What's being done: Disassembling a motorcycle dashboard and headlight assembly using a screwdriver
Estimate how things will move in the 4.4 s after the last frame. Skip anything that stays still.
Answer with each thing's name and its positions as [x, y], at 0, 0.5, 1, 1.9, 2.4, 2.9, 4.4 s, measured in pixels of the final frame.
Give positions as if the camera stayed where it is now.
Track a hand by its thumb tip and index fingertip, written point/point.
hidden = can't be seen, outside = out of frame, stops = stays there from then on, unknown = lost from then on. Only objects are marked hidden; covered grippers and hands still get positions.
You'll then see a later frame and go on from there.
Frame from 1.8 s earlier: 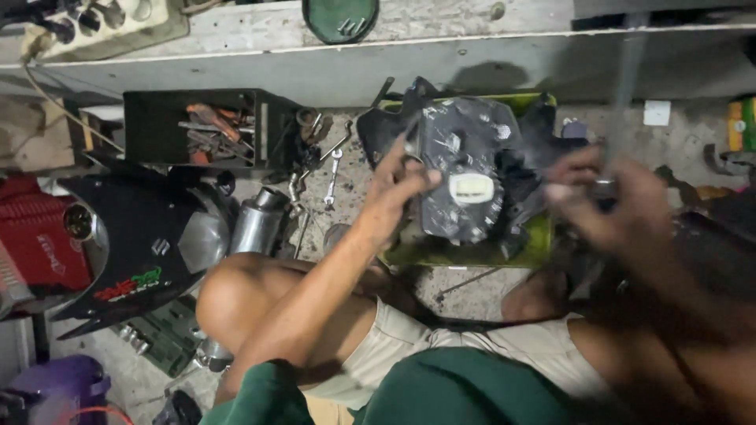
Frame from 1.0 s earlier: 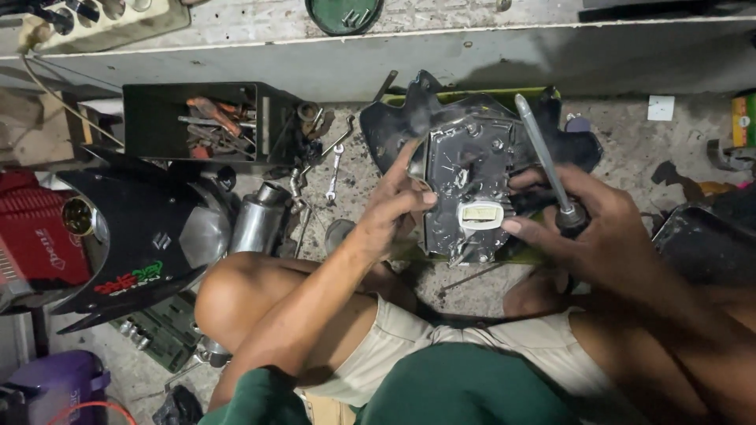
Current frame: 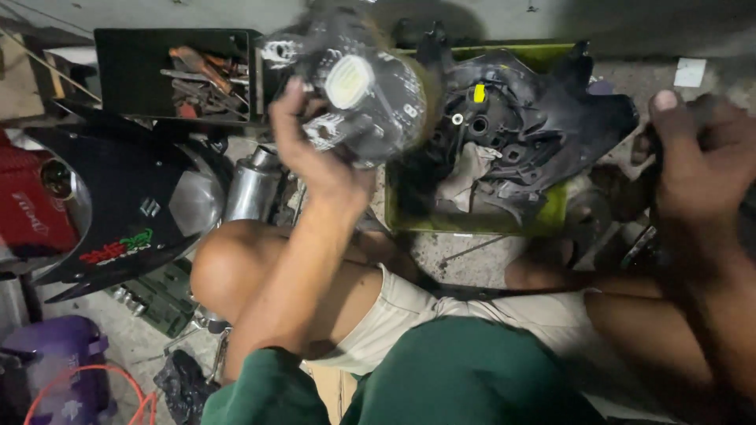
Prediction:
grey motorcycle dashboard unit with white connector: [352, 83] [312, 77] [312, 81] [308, 98] [321, 102] [331, 113] [283, 130]
long screwdriver with black and yellow handle: [481, 182] [452, 188] [459, 181] [500, 186] [500, 186] hidden hidden
black headlight housing with yellow sticker: [520, 130] [520, 130] [520, 130] [538, 106] [520, 117] [460, 158] [482, 170]
left hand: [297, 94]/[318, 94] [240, 96]/[267, 69] [246, 95]/[278, 69] [244, 113]/[277, 84] [251, 115]/[284, 90] [253, 121]/[297, 96] [205, 143]/[242, 115]
right hand: [658, 112]/[653, 136] [443, 208]/[457, 193] [471, 172]/[479, 148] [595, 123]/[616, 112] [524, 208]/[562, 189] [476, 219]/[525, 184] [571, 136]/[581, 80]

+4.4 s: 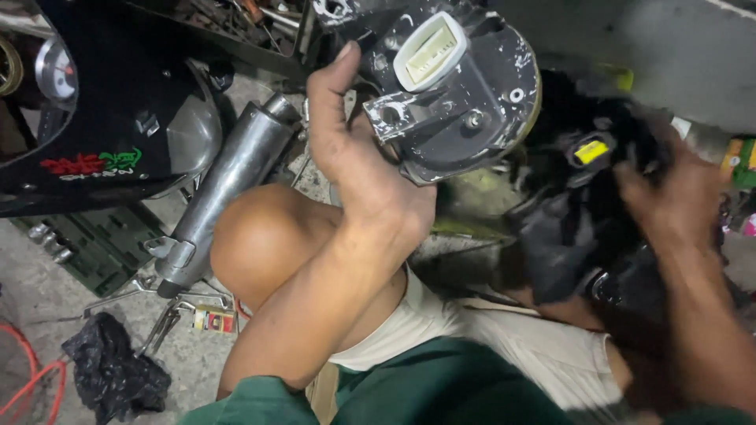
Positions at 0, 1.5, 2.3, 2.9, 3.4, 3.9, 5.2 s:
grey motorcycle dashboard unit with white connector: [435, 77] [488, 110] [478, 80] [487, 73] [478, 83] [488, 79] [484, 86]
black headlight housing with yellow sticker: [585, 183] [675, 208] [657, 101] stops
left hand: [339, 63]/[389, 45] [427, 89]/[452, 82] [416, 72]/[438, 64] [418, 66]/[452, 56] [410, 75]/[438, 64] [416, 70]/[466, 73] [450, 65]/[447, 70]
right hand: [626, 177]/[649, 128] [712, 195]/[750, 169] [681, 104]/[692, 62] [521, 182]/[530, 177] [527, 186]/[533, 188] [483, 216]/[476, 200] [499, 236]/[490, 220]

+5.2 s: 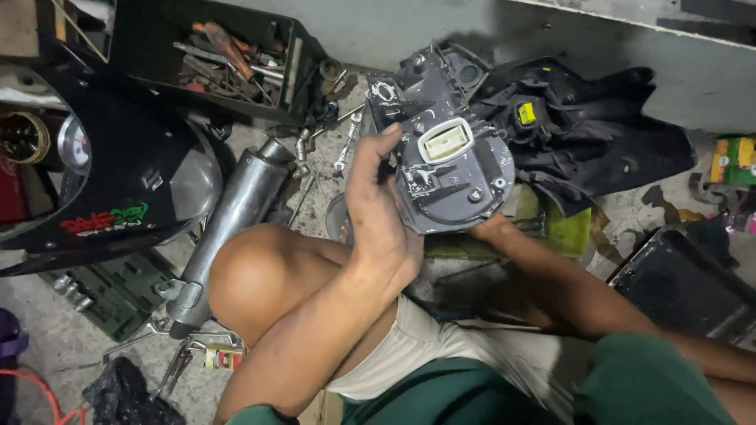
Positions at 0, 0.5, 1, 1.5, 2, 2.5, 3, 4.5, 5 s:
grey motorcycle dashboard unit with white connector: [443, 142] [449, 144] [436, 139] [458, 153] [499, 173] [525, 192] [514, 205] [496, 172] [496, 174]
black headlight housing with yellow sticker: [573, 132] [573, 132] [569, 153] [579, 161] [588, 148] [634, 140] stops
small metal screw: hidden hidden hidden hidden hidden [619, 183] [586, 197] [544, 220] [544, 221]
left hand: [409, 130]/[411, 127] [414, 127]/[416, 123] [391, 127]/[400, 131] [411, 139]/[425, 142] [459, 186]/[462, 162] [470, 208]/[477, 198] [467, 210]/[472, 203] [457, 188]/[462, 177] [455, 191]/[463, 174]
right hand: [493, 252]/[483, 237] [509, 252]/[500, 239] [515, 254]/[508, 243] [550, 210]/[544, 201] [596, 195]/[590, 186] [642, 203]/[649, 175] [604, 221]/[594, 201] [569, 246]/[556, 217] [562, 240]/[552, 218]

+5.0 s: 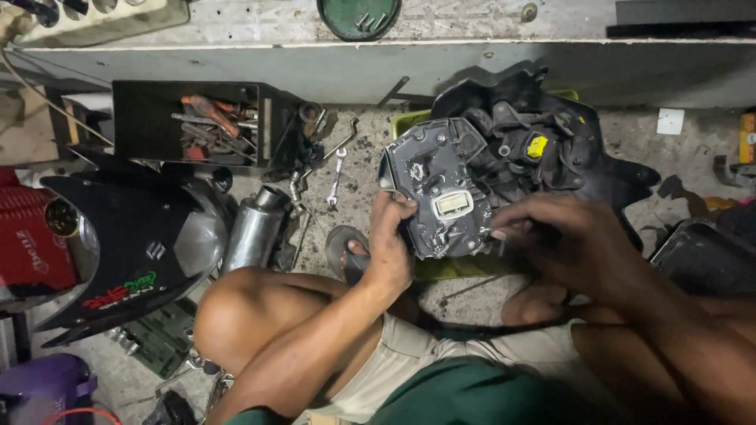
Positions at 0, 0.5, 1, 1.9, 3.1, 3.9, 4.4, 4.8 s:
grey motorcycle dashboard unit with white connector: [443, 189] [445, 190] [449, 197] [408, 163] [387, 198] [404, 177] [432, 126] [409, 119]
long screwdriver with black and yellow handle: hidden hidden hidden [464, 247] [504, 254] [703, 286] outside outside
left hand: [405, 212]/[414, 194] [408, 214]/[413, 205] [412, 216]/[414, 204] [373, 185]/[365, 181] [337, 212]/[359, 198] [351, 229]/[399, 160] [439, 169]/[429, 111] [410, 152]/[409, 135]
right hand: [511, 247]/[496, 228] [502, 258]/[488, 237] [497, 256]/[491, 241] [482, 243]/[486, 241] [511, 220]/[497, 229] [676, 331]/[655, 258] outside [613, 382]/outside

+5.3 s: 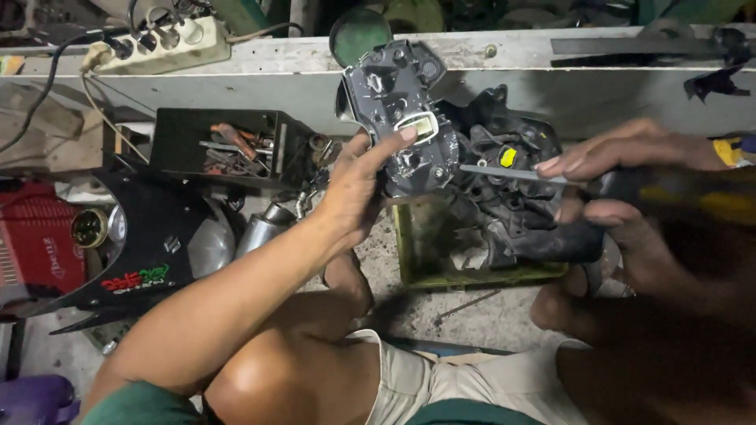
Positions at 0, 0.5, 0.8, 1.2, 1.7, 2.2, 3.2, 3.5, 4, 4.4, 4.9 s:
grey motorcycle dashboard unit with white connector: [402, 118] [426, 116] [427, 117] [434, 122] [452, 130] [470, 148] [450, 143] [447, 143] [441, 122] [440, 105] [442, 137]
long screwdriver with black and yellow handle: [614, 185] [635, 191] [642, 188] [618, 166] [603, 157] [597, 159] [604, 178] [581, 127] [395, 146] [397, 135] [601, 92]
left hand: [405, 141]/[396, 139] [433, 139]/[434, 137] [433, 140]/[433, 137] [440, 151]/[433, 149] [459, 167]/[448, 146] [471, 185]/[458, 165] [452, 163]/[451, 158] [459, 163]/[447, 159] [426, 185]/[435, 167] [432, 167]/[435, 171] [437, 151]/[444, 151]
right hand: [541, 294]/[577, 209] [566, 291]/[613, 218] [558, 296]/[621, 212] [573, 277]/[614, 173] [581, 212]/[573, 164] [613, 159]/[576, 144] [531, 299]/[557, 176] [655, 94]/[667, 96] [444, 198]/[410, 168] [445, 164]/[418, 124] [569, 152]/[568, 63]

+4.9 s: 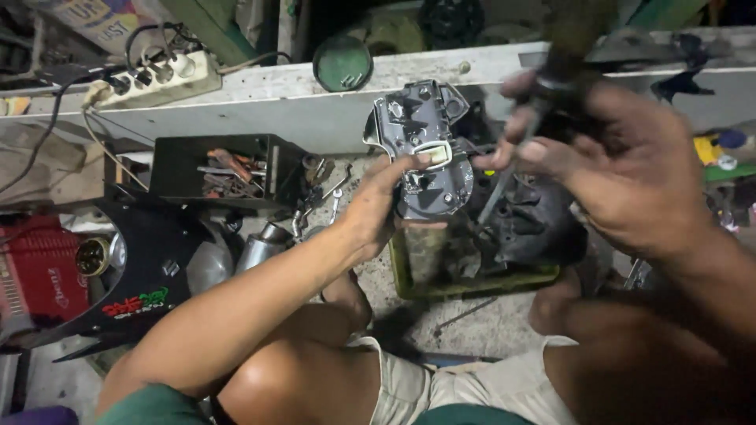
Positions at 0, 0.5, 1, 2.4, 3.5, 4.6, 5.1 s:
grey motorcycle dashboard unit with white connector: [423, 151] [444, 139] [445, 141] [436, 142] [439, 148] [435, 143] [427, 134]
long screwdriver with black and yellow handle: [543, 100] [616, 121] [599, 119] [569, 122] [551, 115] [555, 128] [549, 98]
left hand: [419, 164]/[427, 164] [443, 157]/[445, 157] [444, 158]/[446, 158] [436, 153]/[445, 158] [439, 156]/[444, 158] [436, 154]/[439, 156] [429, 150]/[433, 152]
right hand: [526, 153]/[515, 78] [572, 161]/[593, 114] [560, 162]/[576, 117] [500, 178]/[523, 150] [501, 188]/[516, 150] [503, 193]/[493, 174] [517, 171]/[496, 146]

